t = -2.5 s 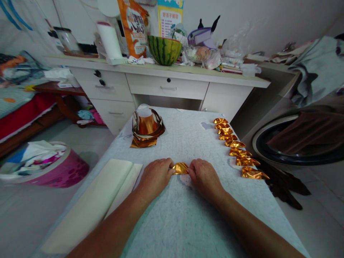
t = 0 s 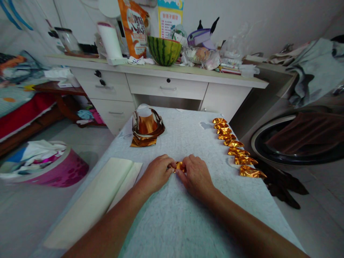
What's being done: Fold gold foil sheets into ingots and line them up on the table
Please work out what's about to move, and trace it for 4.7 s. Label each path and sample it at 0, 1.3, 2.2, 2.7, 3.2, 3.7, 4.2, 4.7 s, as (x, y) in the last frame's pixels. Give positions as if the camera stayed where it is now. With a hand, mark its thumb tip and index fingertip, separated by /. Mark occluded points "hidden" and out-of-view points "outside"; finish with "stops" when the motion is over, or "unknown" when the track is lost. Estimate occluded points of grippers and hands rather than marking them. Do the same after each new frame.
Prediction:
left hand: (171, 169)/(176, 170) (175, 169)/(177, 171) (169, 167)/(175, 163) (176, 168)/(178, 162) (175, 165)/(178, 159) (176, 164)/(177, 164) (176, 165)/(178, 167) (176, 169)/(179, 168)
right hand: (178, 170)/(183, 168) (195, 167)/(190, 166) (190, 172)/(187, 167) (189, 171)/(188, 168) (190, 171)/(187, 170) (191, 171)/(186, 169) (191, 171)/(191, 168) (192, 166)/(192, 168)

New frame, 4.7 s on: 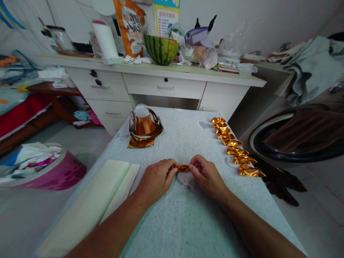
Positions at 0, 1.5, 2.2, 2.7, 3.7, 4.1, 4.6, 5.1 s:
left hand: (174, 170)/(178, 169) (173, 167)/(178, 164) (172, 166)/(177, 164) (173, 166)/(178, 165) (172, 160)/(178, 162) (175, 163)/(176, 161) (174, 165)/(176, 163) (177, 168)/(175, 166)
right hand: (191, 166)/(191, 168) (191, 167)/(187, 166) (190, 168)/(184, 166) (189, 169)/(184, 169) (193, 167)/(192, 167) (197, 168)/(195, 166) stops

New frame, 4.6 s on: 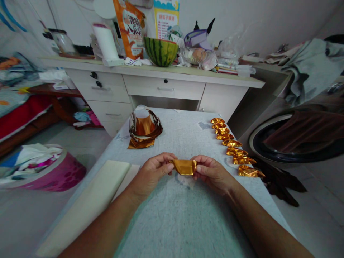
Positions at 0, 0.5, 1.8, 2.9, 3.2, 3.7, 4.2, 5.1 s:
left hand: (174, 165)/(176, 163) (176, 168)/(175, 167) (179, 168)/(174, 169) (178, 170)/(174, 172) (178, 169)/(174, 169) (177, 174)/(180, 177) (181, 177)/(180, 162) (174, 166)/(176, 169)
right hand: (197, 168)/(193, 166) (197, 168)/(195, 167) (195, 170)/(194, 170) (195, 172)/(195, 172) (194, 171)/(195, 169) (195, 160)/(193, 161) (192, 163)/(194, 164) (192, 167)/(190, 168)

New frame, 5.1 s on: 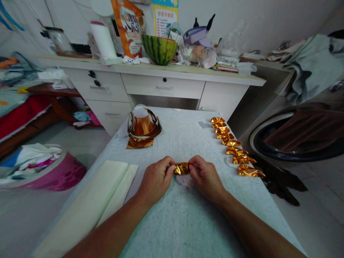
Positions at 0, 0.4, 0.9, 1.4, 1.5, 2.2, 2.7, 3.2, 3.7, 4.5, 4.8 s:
gold foil ingot: (182, 168) (181, 169) (181, 170) (181, 169) (181, 169) (182, 169) (181, 170) (183, 169) (184, 164) (208, 142) (221, 117)
left hand: (173, 167)/(175, 169) (173, 166)/(175, 170) (175, 165)/(178, 169) (175, 163)/(178, 168) (175, 163)/(179, 168) (176, 165)/(179, 169) (177, 165)/(179, 169) (177, 166)/(182, 167) (174, 167)/(177, 158) (172, 169)/(176, 167) (173, 170)/(177, 171)
right hand: (191, 167)/(189, 168) (190, 170)/(188, 170) (190, 169)/(187, 169) (190, 169)/(186, 168) (190, 168)/(186, 168) (190, 168)/(186, 168) (190, 168)/(185, 169) (191, 165)/(186, 165) (193, 164)/(194, 164) (222, 142)/(222, 141) (230, 118)/(230, 118)

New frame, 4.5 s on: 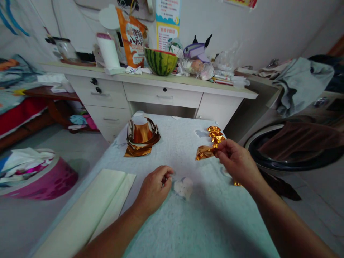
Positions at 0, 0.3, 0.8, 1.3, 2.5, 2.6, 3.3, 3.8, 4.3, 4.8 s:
gold foil ingot: (205, 153) (217, 127) (221, 121) (213, 123) stops
left hand: (170, 178)/(174, 176) (171, 180)/(175, 181) (172, 180)/(174, 184) (172, 182)/(175, 186) (171, 184)/(176, 186) (171, 183)/(176, 185) (158, 185)/(161, 183) (146, 143)/(148, 140) (148, 140)/(149, 142) (147, 138)/(148, 144)
right hand: (218, 152)/(218, 152) (226, 129)/(226, 128) (226, 124)/(227, 122) (222, 125)/(219, 123) (209, 128)/(207, 127) (203, 134)/(201, 132) (177, 178)/(173, 175) stops

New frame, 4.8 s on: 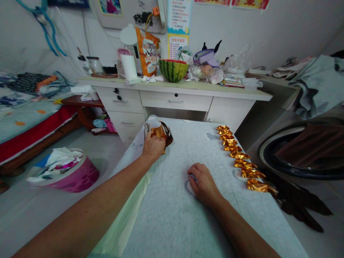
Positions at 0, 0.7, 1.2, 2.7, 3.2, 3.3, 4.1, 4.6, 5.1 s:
gold foil sheet with pale backing: (158, 132) (168, 141) (186, 172) (188, 178) (188, 174) stops
left hand: (161, 140)/(162, 146) (165, 153)/(165, 154) (179, 168)/(171, 152) (180, 183)/(186, 177) (186, 178)/(187, 175) (187, 182)/(185, 178) (177, 172)/(177, 165) (183, 179)/(188, 177) (182, 183)/(187, 176)
right hand: (191, 177)/(187, 176) (191, 176)/(188, 169) (195, 172)/(193, 162) (196, 188)/(189, 173) (195, 177)/(192, 182) (195, 177)/(192, 182) (198, 175)/(199, 168) (198, 175)/(199, 170) (199, 176)/(197, 177)

